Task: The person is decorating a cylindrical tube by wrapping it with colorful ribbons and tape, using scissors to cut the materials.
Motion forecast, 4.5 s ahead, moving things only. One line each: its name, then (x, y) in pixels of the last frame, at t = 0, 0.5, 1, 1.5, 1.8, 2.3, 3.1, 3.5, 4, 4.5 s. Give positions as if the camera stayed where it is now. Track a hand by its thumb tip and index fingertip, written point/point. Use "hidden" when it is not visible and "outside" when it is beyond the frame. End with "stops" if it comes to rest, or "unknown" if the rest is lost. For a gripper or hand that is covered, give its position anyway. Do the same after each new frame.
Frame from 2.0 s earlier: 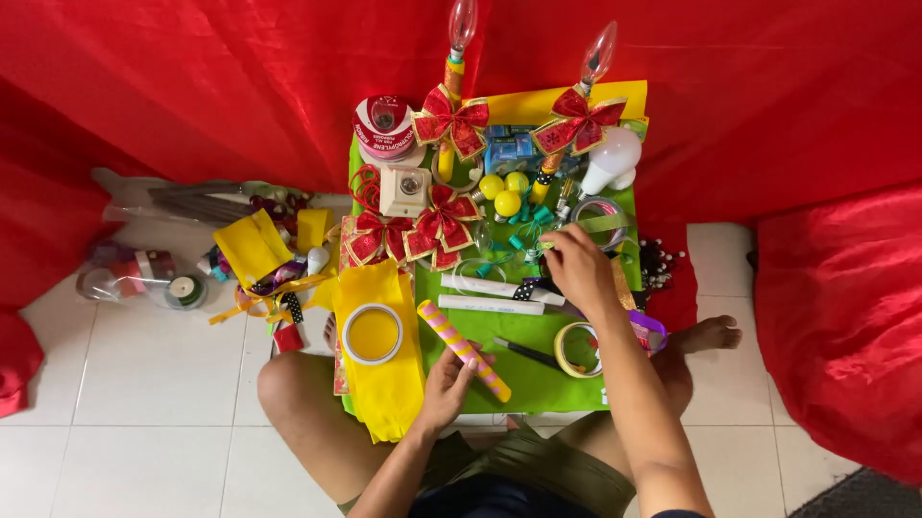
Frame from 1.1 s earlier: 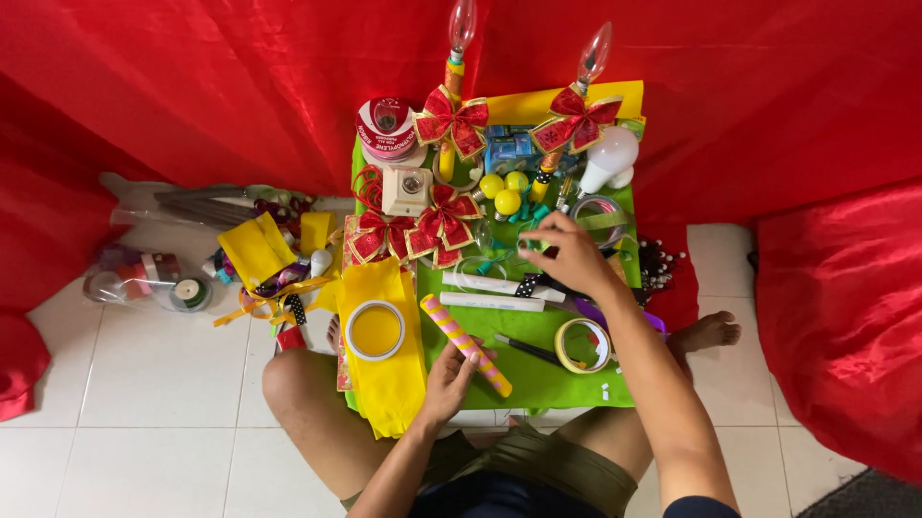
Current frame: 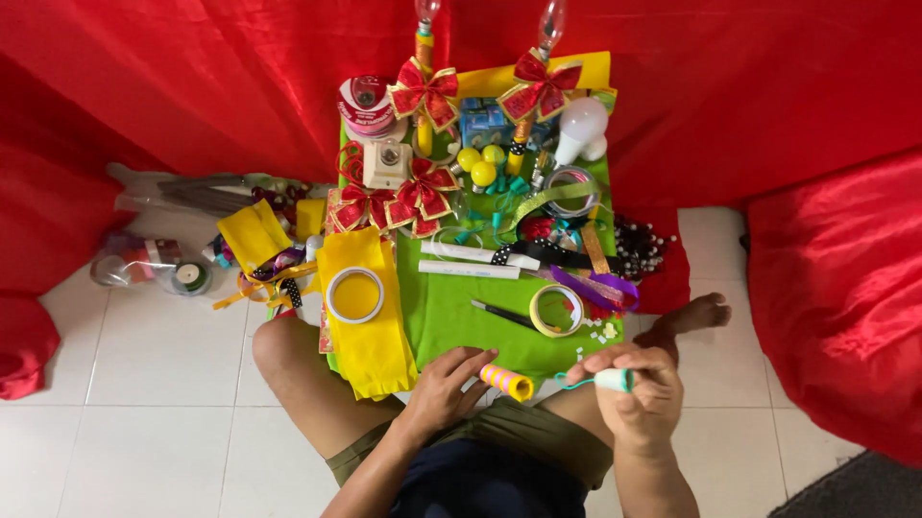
small white and green bulb socket with wire: (612, 380) (570, 371) (551, 364) (544, 354) (539, 354) (532, 348) (515, 351) (513, 349) (511, 338) (510, 336)
left hand: (492, 378)/(495, 354) (497, 379)/(499, 353) (501, 388)/(501, 363) (502, 395)/(502, 368) (502, 393)/(501, 367) (493, 393)/(491, 366) (489, 391)/(487, 367) (490, 394)/(487, 368) (494, 396)/(491, 376) (495, 397)/(492, 380)
right hand: (619, 398)/(619, 366) (573, 385)/(573, 359) (551, 375)/(553, 353) (543, 364)/(542, 342) (537, 364)/(536, 341) (537, 357)/(532, 336) (519, 361)/(512, 339) (514, 362)/(505, 335) (495, 372)/(503, 325) (497, 369)/(502, 328)

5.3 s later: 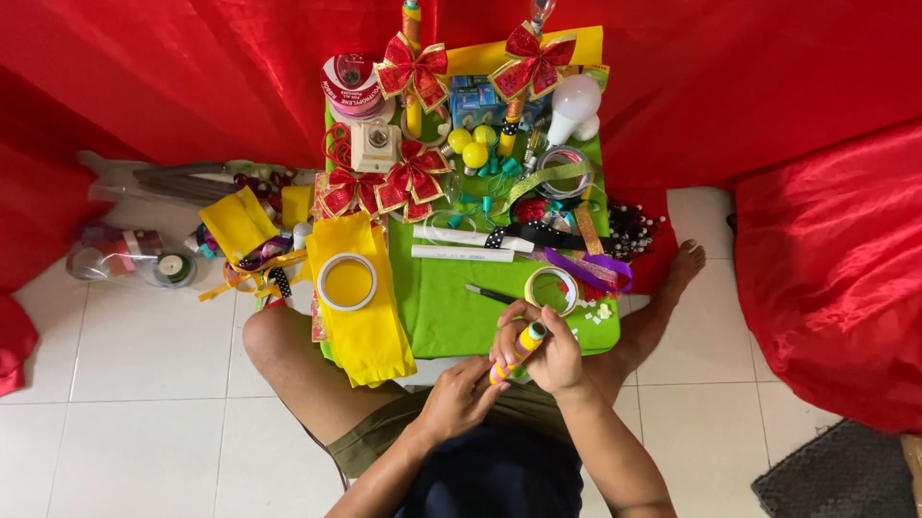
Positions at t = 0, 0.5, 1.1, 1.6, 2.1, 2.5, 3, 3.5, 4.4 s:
yellow tube with pink spiral stripes: (514, 355) (519, 358) (518, 358) (517, 356) (496, 364) (490, 354) (478, 309) (429, 281) (445, 291)
small white and green bulb socket with wire: (536, 331) (539, 331) (537, 329) (535, 327) (524, 372) (524, 357) (503, 297) (414, 220) (448, 235)
left hand: (507, 385)/(496, 376) (513, 390)/(505, 383) (515, 391)/(506, 383) (513, 389)/(508, 376) (480, 365)/(482, 344) (467, 358)/(470, 336) (469, 328)/(471, 310) (430, 287)/(446, 278) (449, 302)/(459, 290)
right hand: (544, 309)/(504, 330) (538, 317)/(510, 337) (530, 321)/(505, 316) (555, 306)/(504, 297) (524, 385)/(518, 368) (526, 367)/(523, 349) (531, 311)/(522, 274) (478, 223)/(466, 214) (464, 196)/(453, 192)

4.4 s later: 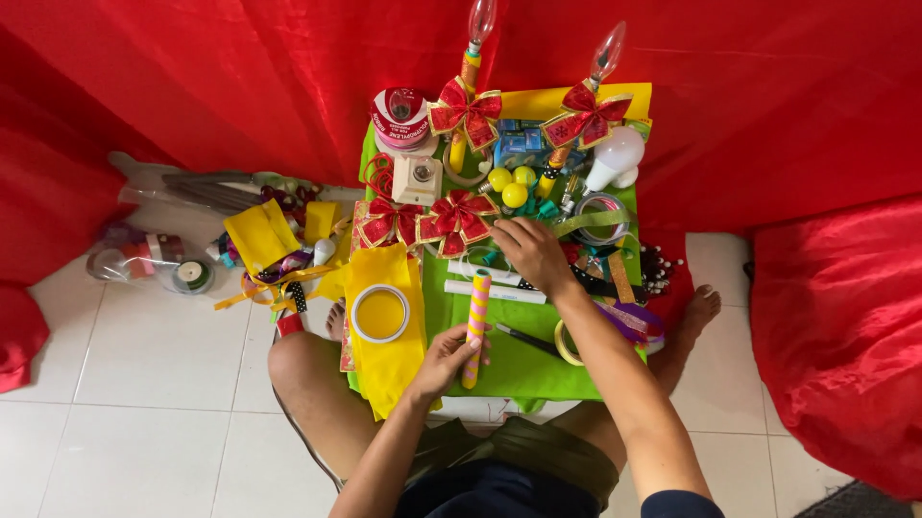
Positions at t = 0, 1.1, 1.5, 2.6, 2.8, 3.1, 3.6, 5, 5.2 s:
small white and green bulb socket with wire: (483, 273) (492, 273) (502, 279) stops
clear candle-shaped light bulb: hidden (533, 234) (520, 249) stops
left hand: (479, 341)/(489, 330) (484, 347)/(470, 331) (487, 351)/(472, 333) (488, 351)/(474, 333) (487, 349)/(473, 332) (487, 349)/(473, 333) (488, 351)/(474, 333) (485, 349)/(486, 324) (487, 348)/(486, 323)
right hand: (501, 236)/(491, 232) (554, 215)/(547, 205) (534, 227)/(526, 219) (522, 233)/(516, 221) (518, 241)/(514, 216) (516, 245)/(508, 214) (512, 245)/(512, 224) (514, 253)/(513, 223) (509, 253)/(516, 225)

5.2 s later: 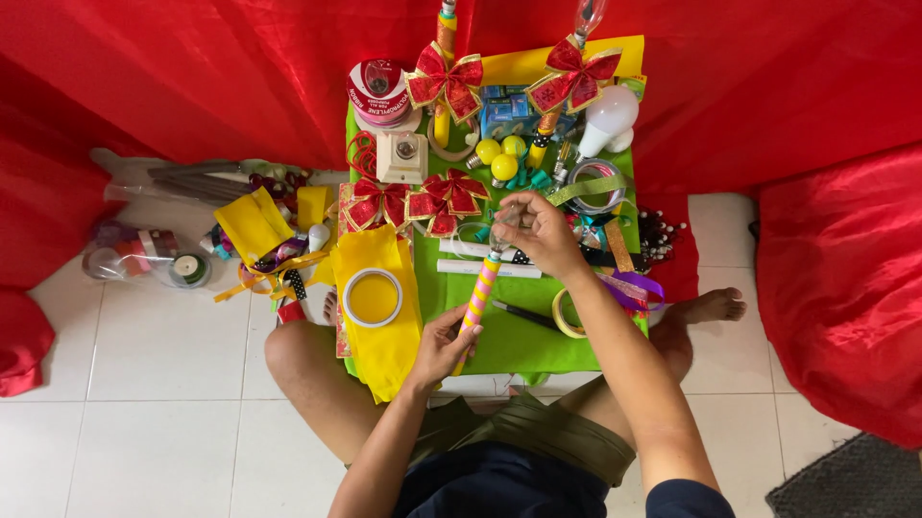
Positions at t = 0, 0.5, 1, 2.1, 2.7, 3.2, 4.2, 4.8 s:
yellow tube with pink spiral stripes: (474, 314) (464, 310) (459, 312) (594, 214) (617, 258) (558, 276) (494, 331) (476, 306)
small white and green bulb socket with wire: (494, 256) (466, 248) (445, 250) (504, 157) hidden hidden (474, 253) (452, 257)
clear candle-shaped light bulb: (504, 229) (467, 216) (440, 218) (468, 135) (552, 297) (501, 328) (464, 219) (435, 226)
left hand: (480, 330)/(478, 304) (463, 319)/(474, 302) (455, 318)/(472, 301) (445, 309)/(469, 303) (454, 313)/(472, 307) (475, 322)/(482, 314) (496, 341)/(498, 317) (486, 327)/(479, 294)
right hand: (496, 231)/(502, 202) (513, 235)/(495, 218) (470, 354)/(477, 317) (631, 253)/(681, 205) (636, 252)/(663, 187) (572, 269)/(580, 225) (508, 387)/(513, 399) (486, 353)/(486, 334)

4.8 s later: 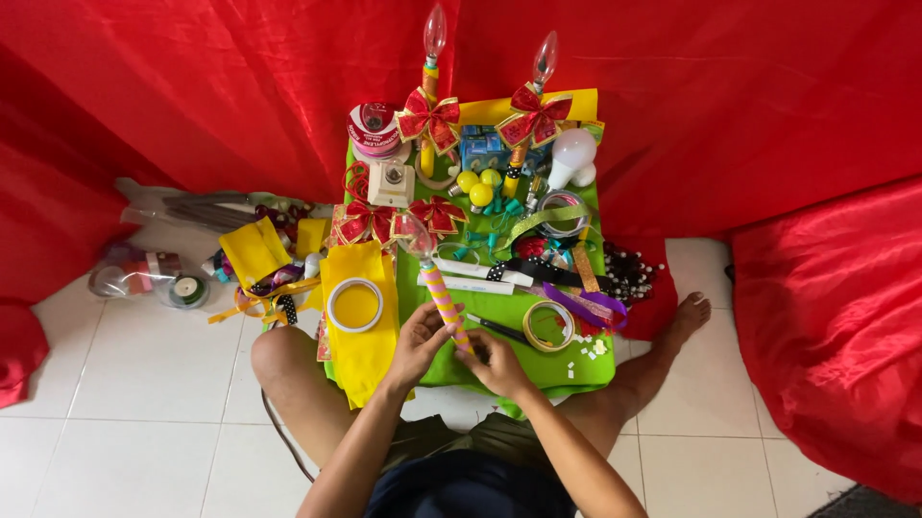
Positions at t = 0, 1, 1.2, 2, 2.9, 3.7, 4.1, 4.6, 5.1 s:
yellow tube with pink spiral stripes: (448, 311) (439, 306) (438, 303) (443, 300) (440, 305) (444, 306) (441, 311) (435, 324) (435, 326)
small white and green bulb socket with wire: (428, 265) (419, 254) (417, 254) (430, 247) (424, 251) (425, 253) (422, 263) (403, 280) hidden
clear candle-shaped light bulb: (413, 236) (407, 227) (408, 227) (426, 225) (417, 228) (418, 229) (414, 239) (390, 258) (391, 262)
left hand: (455, 328)/(451, 298) (446, 320)/(443, 298) (444, 315)/(443, 295) (451, 315)/(445, 295) (444, 320)/(442, 294) (439, 301)/(441, 285) (451, 315)/(431, 294) (398, 289)/(418, 279) (402, 283)/(418, 283)
right hand: (456, 357)/(457, 340) (449, 353)/(456, 342) (454, 345)/(452, 336) (456, 336)/(457, 343) (449, 349)/(454, 349) (457, 346)/(461, 359) (449, 350)/(453, 338) (444, 360)/(451, 343) (442, 360)/(449, 344)

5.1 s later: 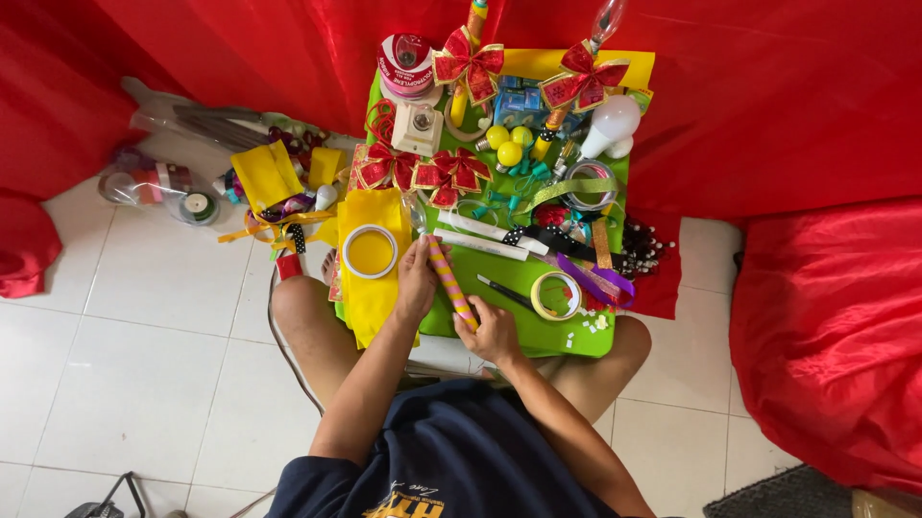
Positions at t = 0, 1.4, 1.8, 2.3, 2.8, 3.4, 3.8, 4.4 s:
yellow tube with pink spiral stripes: (451, 283) (455, 269) (457, 271) (454, 273) (455, 271) (457, 263) (460, 266) (460, 272)
small white and green bulb socket with wire: hidden (416, 221) (413, 226) (414, 225) (413, 224) (416, 216) (424, 218) (442, 216)
clear candle-shaped light bulb: (415, 214) (403, 203) (399, 207) (399, 204) (398, 203) (403, 194) (407, 194) (435, 189)
left hand: (423, 237)/(439, 238) (447, 258)/(452, 244) (448, 263)/(453, 245) (447, 262)/(449, 244) (447, 262)/(447, 245) (463, 275)/(445, 235) (462, 275)/(450, 237) (470, 284)/(460, 263)
right hand: (454, 317)/(463, 302) (487, 303)/(477, 289) (488, 303)/(483, 288) (491, 297)/(476, 290) (483, 304)/(476, 291) (480, 305)/(477, 286) (478, 306)/(476, 287) (466, 316)/(467, 301)

